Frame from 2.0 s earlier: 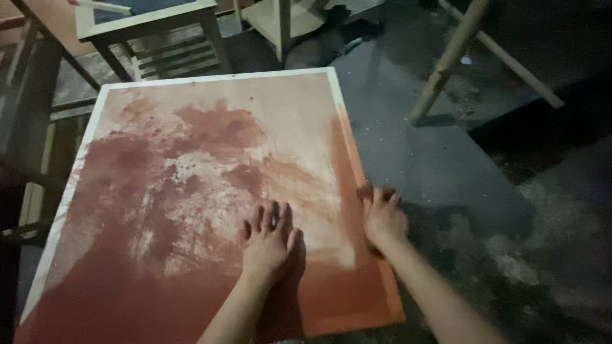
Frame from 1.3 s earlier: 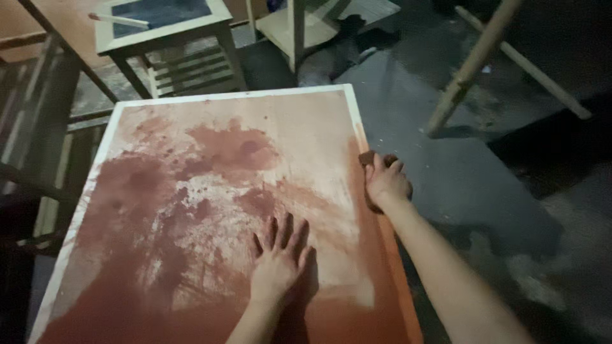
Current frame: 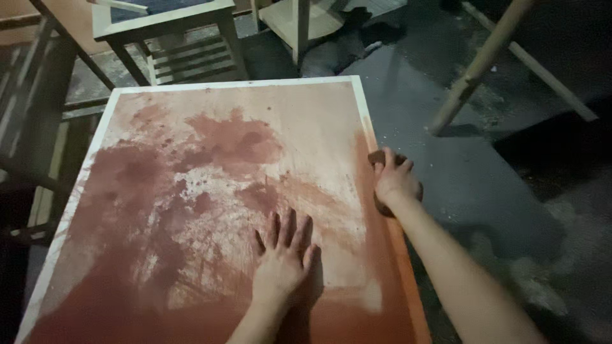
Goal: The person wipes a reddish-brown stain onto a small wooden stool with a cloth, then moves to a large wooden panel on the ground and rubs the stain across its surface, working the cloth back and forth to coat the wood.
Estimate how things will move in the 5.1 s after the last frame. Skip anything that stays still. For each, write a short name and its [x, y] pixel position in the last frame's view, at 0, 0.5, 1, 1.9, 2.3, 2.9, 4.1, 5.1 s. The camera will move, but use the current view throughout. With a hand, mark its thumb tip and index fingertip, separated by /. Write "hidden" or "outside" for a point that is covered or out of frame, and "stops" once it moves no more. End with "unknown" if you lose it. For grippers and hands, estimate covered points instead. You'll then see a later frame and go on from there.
brown stain-soaked cloth: [386, 174] [384, 171] [400, 282] [371, 168] [370, 173] [395, 315] [365, 157] [363, 261]
left hand: [315, 246]/[305, 215] [315, 244]/[305, 214] [317, 236]/[308, 207] [299, 241]/[284, 208] [298, 234]/[283, 203] [300, 225]/[287, 195] [304, 238]/[287, 205] [306, 235]/[289, 204]
right hand: [380, 163]/[390, 151] [377, 167]/[381, 151] [392, 309]/[389, 279] [357, 170]/[371, 156] [355, 176]/[366, 159] [382, 328]/[386, 292] [343, 167]/[359, 142] [342, 272]/[357, 243]

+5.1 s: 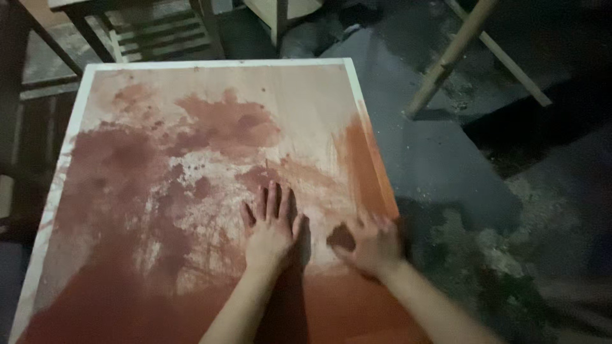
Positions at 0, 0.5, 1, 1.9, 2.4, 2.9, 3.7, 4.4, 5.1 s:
brown stain-soaked cloth: [356, 239] [348, 140] [349, 170] [353, 193] [342, 134] [361, 251] [350, 192] [344, 191] [346, 247]
left hand: [301, 217]/[284, 187] [304, 223]/[285, 190] [303, 216]/[285, 184] [306, 216]/[288, 187] [305, 218]/[287, 186] [301, 207]/[287, 179] [267, 219]/[249, 186] [265, 213]/[248, 184] [269, 214]/[250, 186]
right hand: [337, 251]/[349, 222] [324, 143]/[340, 121] [336, 177]/[344, 147] [324, 203]/[330, 170] [319, 141]/[327, 116] [340, 275]/[341, 244] [322, 186]/[331, 163] [306, 208]/[319, 166] [309, 247]/[316, 209]

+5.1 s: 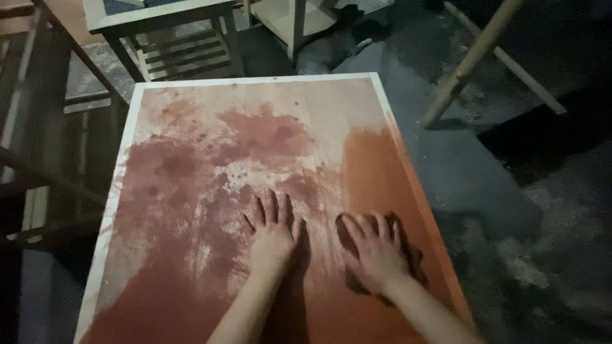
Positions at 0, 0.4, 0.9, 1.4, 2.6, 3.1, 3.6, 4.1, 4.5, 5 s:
brown stain-soaked cloth: [377, 253] [352, 168] [351, 174] [374, 301] [341, 152] [369, 282] [366, 242] [347, 150] [351, 207] [369, 325]
left hand: [300, 220]/[281, 194] [303, 227]/[282, 198] [302, 222]/[284, 195] [304, 212]/[286, 186] [266, 235]/[251, 204] [273, 221]/[259, 193] [274, 230]/[259, 200] [272, 236]/[255, 203] [270, 226]/[257, 195] [276, 214]/[262, 185]
right hand: [340, 253]/[345, 216] [323, 168]/[330, 139] [322, 175]/[325, 149] [334, 310]/[338, 267] [314, 151]/[317, 127] [334, 286]/[343, 248] [331, 234]/[338, 204] [319, 143]/[321, 120] [309, 215]/[318, 179] [331, 330]/[333, 291]

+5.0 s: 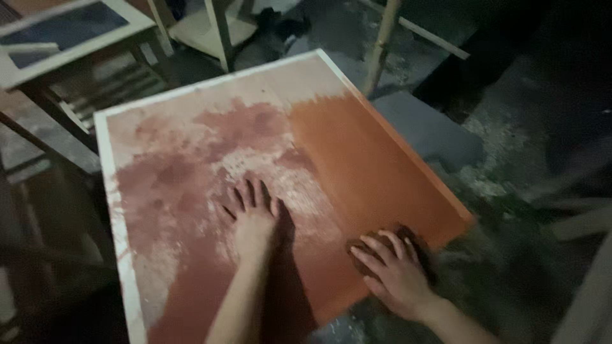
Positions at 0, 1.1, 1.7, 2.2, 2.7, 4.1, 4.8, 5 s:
brown stain-soaked cloth: [392, 258] [308, 134] [375, 265] [345, 218] [308, 131] [346, 160] [381, 159] [412, 205]
left hand: [276, 199]/[253, 178] [281, 209]/[255, 185] [273, 206]/[253, 184] [254, 236]/[230, 210] [256, 244]/[231, 216] [242, 239]/[217, 215] [238, 234]/[214, 211] [240, 228]/[216, 207]
right hand: [363, 277]/[351, 245] [276, 148]/[277, 119] [344, 284]/[333, 248] [312, 222]/[305, 197] [279, 133]/[272, 117] [319, 162]/[313, 142] [356, 154]/[359, 134] [376, 216]/[391, 180]

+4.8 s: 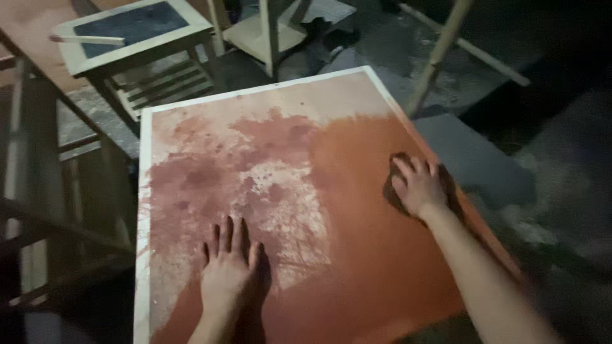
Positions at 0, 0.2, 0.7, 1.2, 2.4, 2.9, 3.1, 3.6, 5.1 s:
brown stain-soaked cloth: [417, 187] [447, 244] [391, 251] [351, 148] [383, 170] [397, 184] [438, 235] [441, 224] [474, 251]
left hand: [257, 244]/[236, 217] [260, 239]/[240, 213] [264, 245]/[243, 218] [263, 253]/[242, 223] [254, 250]/[232, 221] [248, 248]/[227, 221] [246, 244]/[225, 217] [250, 245]/[229, 219] [260, 232]/[240, 208]
right hand: [391, 178]/[396, 158] [404, 249]/[425, 212] [357, 250]/[350, 223] [318, 152]/[321, 130] [360, 171]/[352, 150] [368, 201]/[368, 166] [408, 253]/[403, 214] [418, 221]/[412, 197] [459, 250]/[459, 221]

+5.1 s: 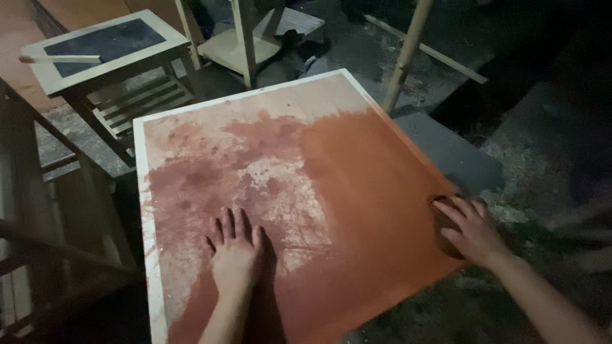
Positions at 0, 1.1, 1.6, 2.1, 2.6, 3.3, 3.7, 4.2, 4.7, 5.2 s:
brown stain-soaked cloth: [455, 227] [366, 190] [399, 281] [354, 233] [310, 143] [346, 247] [356, 278] [310, 187] [292, 142] [313, 244]
left hand: [258, 229]/[236, 209] [257, 233]/[233, 211] [262, 224]/[236, 201] [238, 254]/[220, 225] [241, 259]/[221, 231] [241, 241]/[221, 216] [230, 237]/[201, 220] [231, 254]/[200, 232] [229, 254]/[198, 234] [230, 236]/[200, 218]
right hand: [442, 228]/[440, 203] [334, 204]/[332, 172] [378, 297]/[367, 265] [322, 233]/[320, 213] [283, 137]/[285, 125] [314, 283]/[318, 227] [327, 294]/[322, 255] [282, 191]/[281, 171] [261, 147]/[266, 126] [279, 281]/[285, 221]

